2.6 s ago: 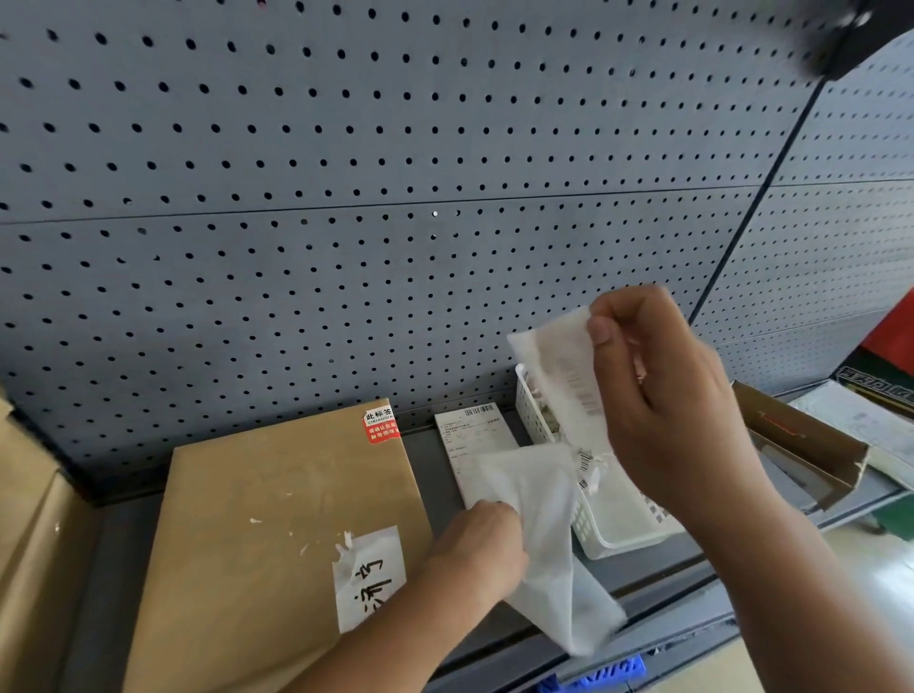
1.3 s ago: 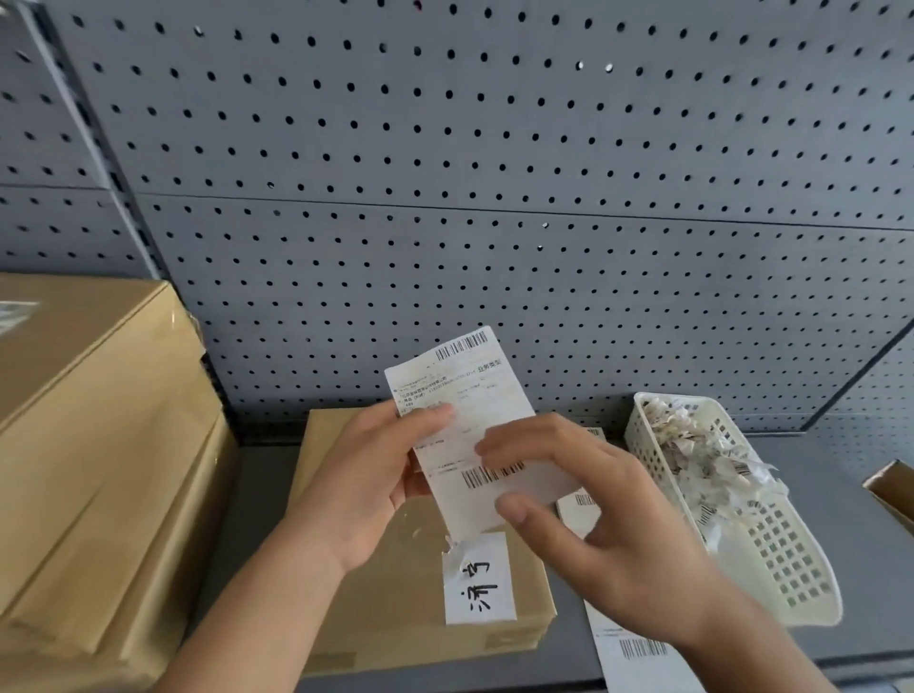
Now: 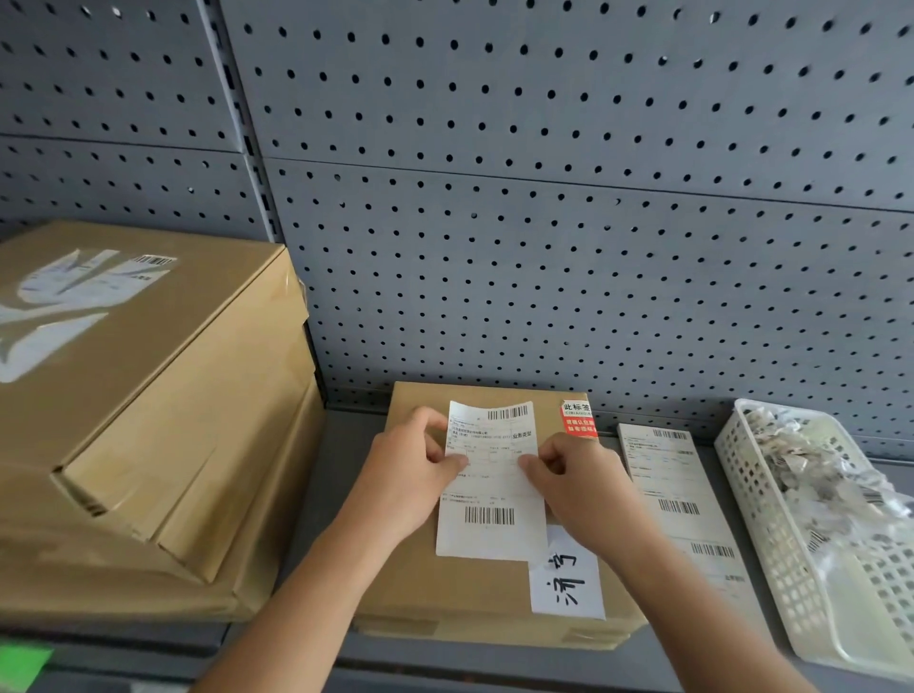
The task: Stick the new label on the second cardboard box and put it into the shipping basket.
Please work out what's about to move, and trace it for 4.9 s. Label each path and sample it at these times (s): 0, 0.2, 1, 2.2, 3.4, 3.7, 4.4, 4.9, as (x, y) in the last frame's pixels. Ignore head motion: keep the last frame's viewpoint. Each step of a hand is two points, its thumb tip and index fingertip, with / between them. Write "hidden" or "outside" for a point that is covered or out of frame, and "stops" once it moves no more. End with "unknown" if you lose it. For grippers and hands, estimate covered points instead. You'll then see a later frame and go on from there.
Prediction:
left hand: (466, 451)/(455, 427) (466, 455)/(455, 428) (478, 459)/(480, 408) (478, 505)/(481, 434) (452, 571)/(439, 518) (432, 565)/(407, 526) (454, 533)/(381, 463) (453, 534)/(380, 449)
right hand: (528, 455)/(541, 477) (525, 459)/(541, 479) (494, 464)/(485, 429) (491, 504)/(493, 456) (507, 582)/(529, 529) (521, 580)/(541, 531) (575, 522)/(608, 482) (590, 526)/(616, 485)

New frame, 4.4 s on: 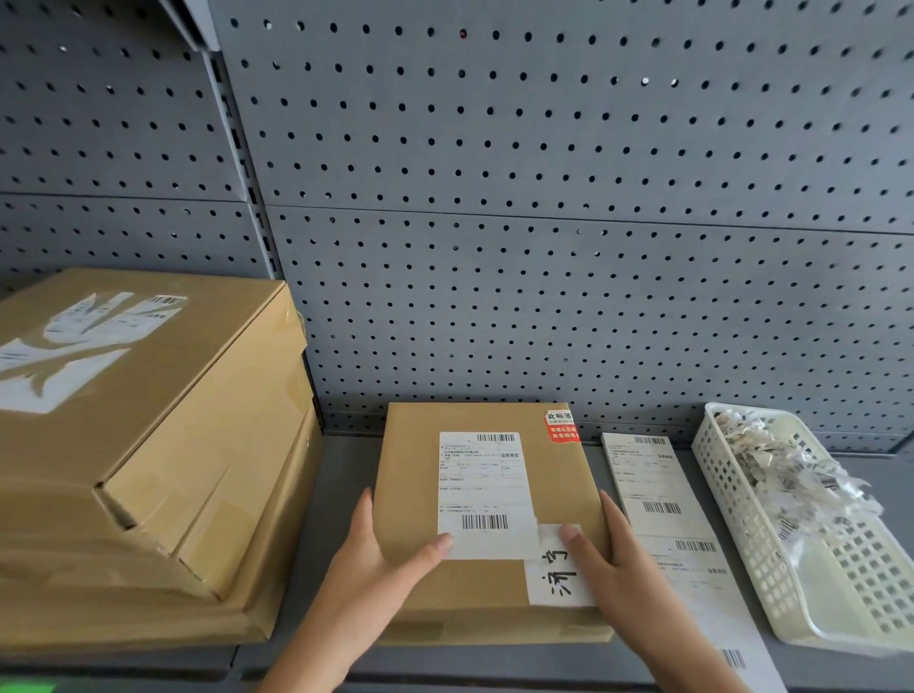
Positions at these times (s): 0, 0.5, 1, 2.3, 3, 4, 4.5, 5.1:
new white shipping label: (486, 494) (492, 490) (591, 468) hidden hidden outside outside outside
cardboard box with red sticker and handwritten note: (488, 514) (493, 507) (590, 480) hidden hidden outside outside outside
left hand: (451, 537)/(380, 479) (450, 538)/(379, 465) (525, 523)/(447, 412) outside unknown
right hand: (563, 523)/(593, 485) (576, 524)/(599, 486) (706, 537)/(742, 481) unknown

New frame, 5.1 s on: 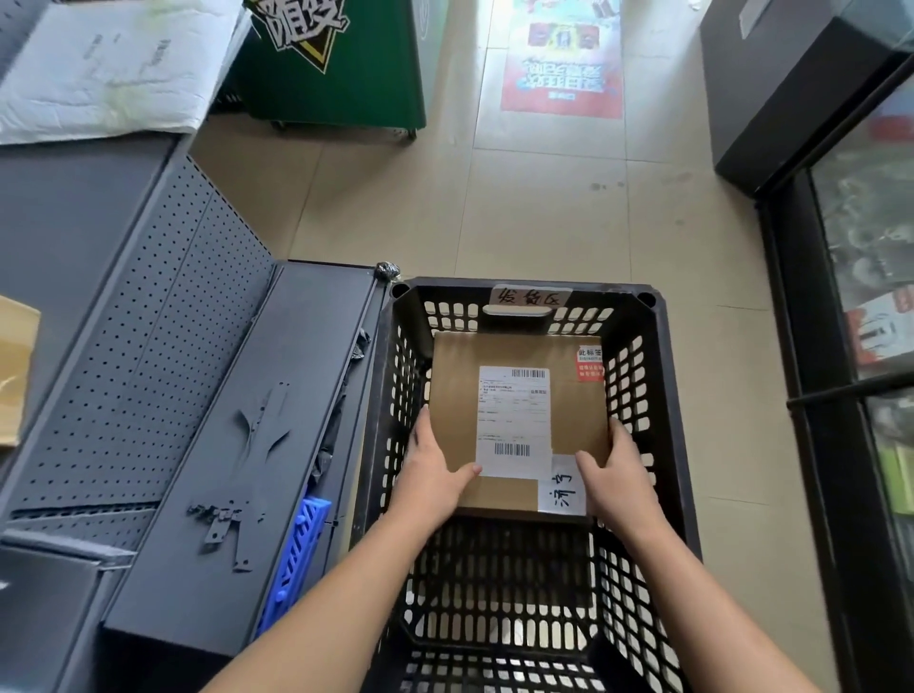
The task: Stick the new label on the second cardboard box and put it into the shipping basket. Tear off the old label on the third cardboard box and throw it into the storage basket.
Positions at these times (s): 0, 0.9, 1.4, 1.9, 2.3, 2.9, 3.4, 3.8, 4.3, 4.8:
new white shipping label: (514, 421) outside hidden hidden hidden hidden hidden hidden hidden hidden
cardboard box with red sticker and handwritten note: (518, 424) outside outside hidden hidden hidden hidden hidden hidden hidden
left hand: (477, 462)/(421, 403) outside unknown
right hand: (582, 453)/(597, 419) (468, 358)/(445, 242) unknown

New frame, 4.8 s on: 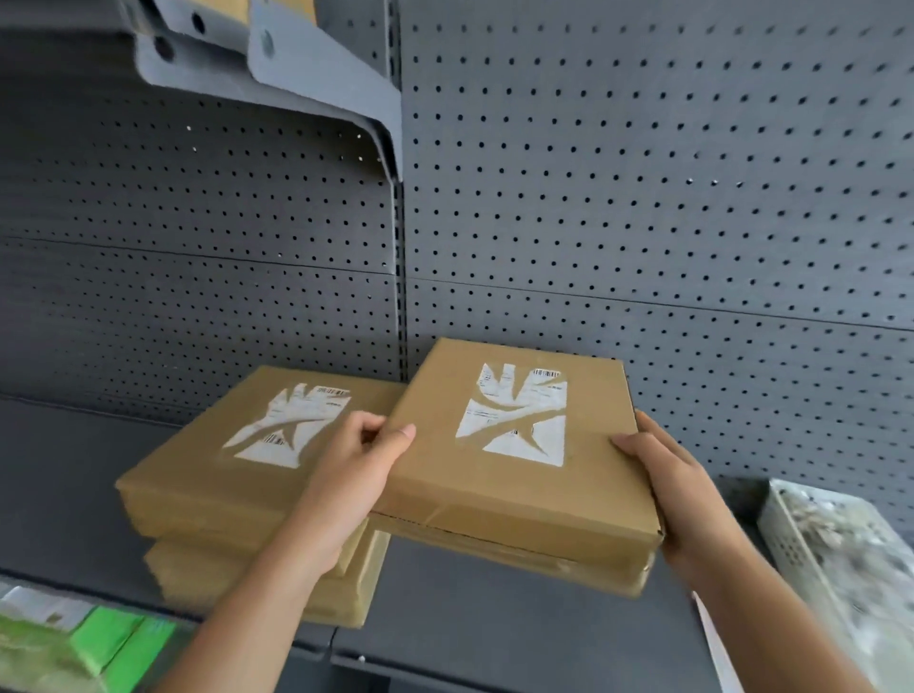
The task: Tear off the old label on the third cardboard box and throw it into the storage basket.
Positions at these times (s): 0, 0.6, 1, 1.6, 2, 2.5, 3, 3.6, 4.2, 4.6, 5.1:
cardboard box with torn old label: (514, 450) (589, 544) (582, 568) (576, 566) stops
left hand: (408, 421)/(400, 430) (492, 512)/(470, 533) (482, 542)/(465, 573) (498, 533)/(495, 503) (525, 512)/(531, 482) (524, 518)/(530, 487) (523, 519)/(528, 499) stops
right hand: (613, 438)/(598, 410) (687, 552)/(671, 507) (669, 575)/(656, 529) (679, 549)/(678, 500) (642, 529)/(622, 492) (612, 522)/(589, 501) (549, 490)/(535, 488) (550, 484)/(540, 487) (554, 486)/(545, 488) (544, 501)/(537, 488) (570, 496)/(564, 497)

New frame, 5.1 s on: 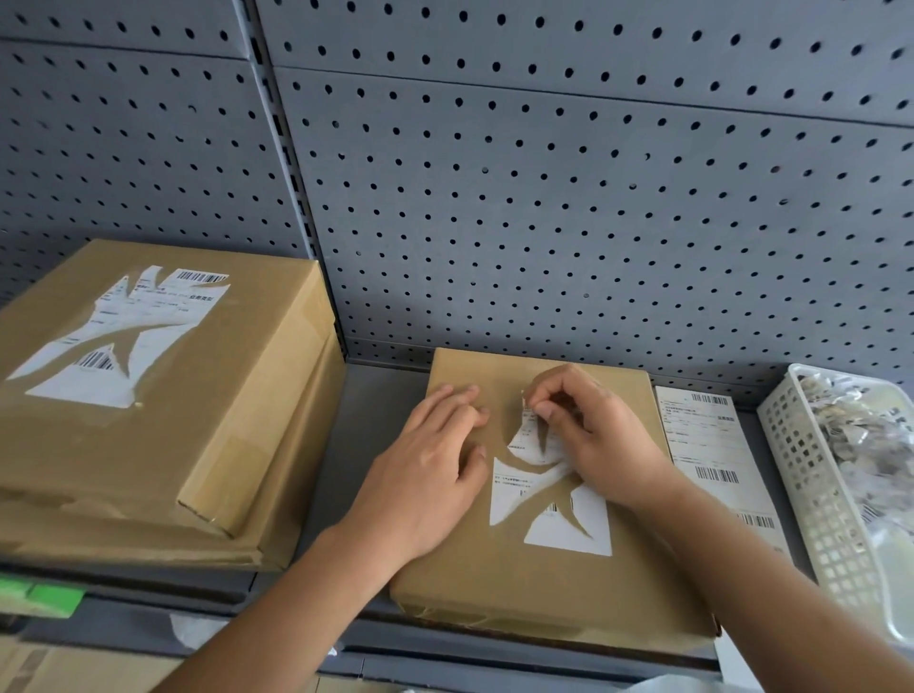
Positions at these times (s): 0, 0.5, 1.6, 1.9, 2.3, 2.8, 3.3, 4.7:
torn scrap of old label: (531, 429) (568, 391) (890, 435) outside outside hidden hidden hidden
left hand: (482, 441)/(492, 415) (482, 444)/(508, 407) (479, 442)/(509, 415) (477, 443)/(512, 416) (481, 443)/(517, 419) (484, 443)/(517, 417) (486, 441)/(516, 411) (479, 437)/(509, 414)
right hand: (544, 404)/(536, 408) (607, 389)/(594, 388) (888, 427)/(903, 431) outside outside/(912, 471) outside (810, 395)/(799, 389) (544, 386)/(527, 388)

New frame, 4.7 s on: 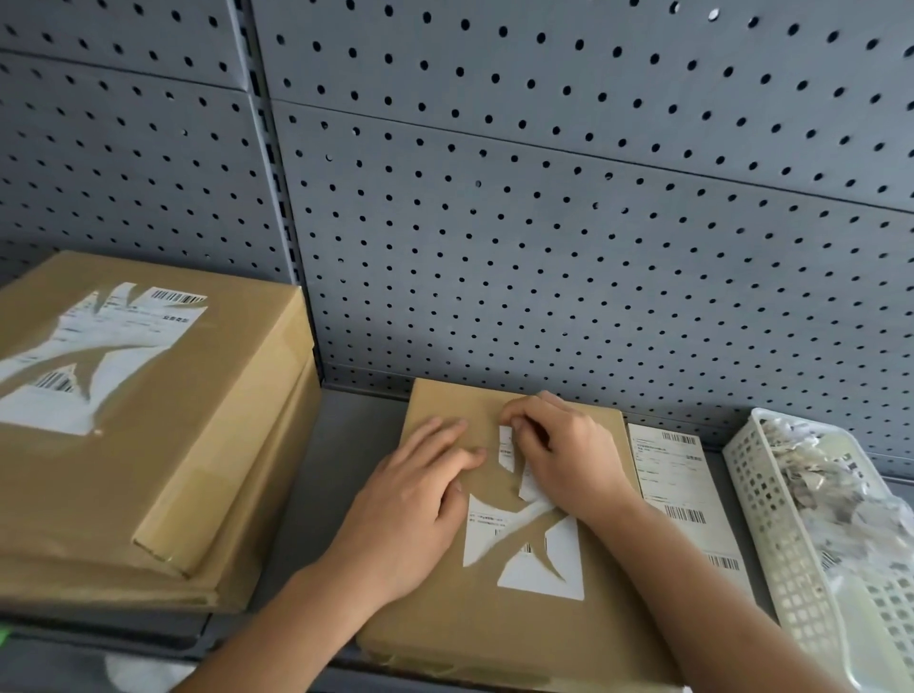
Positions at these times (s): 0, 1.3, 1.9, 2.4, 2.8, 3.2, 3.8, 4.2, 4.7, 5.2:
narrow torn scrap of old label: (506, 449) (508, 449) (540, 446) (728, 471) (883, 505) (901, 537) outside hidden hidden hidden
right hand: (521, 422)/(505, 424) (532, 426)/(521, 422) (559, 431)/(556, 436) (720, 461)/(750, 478) (875, 501)/(878, 497) (908, 530)/(903, 522) outside (824, 477)/(808, 461) (643, 443)/(627, 432) (562, 437)/(540, 430)

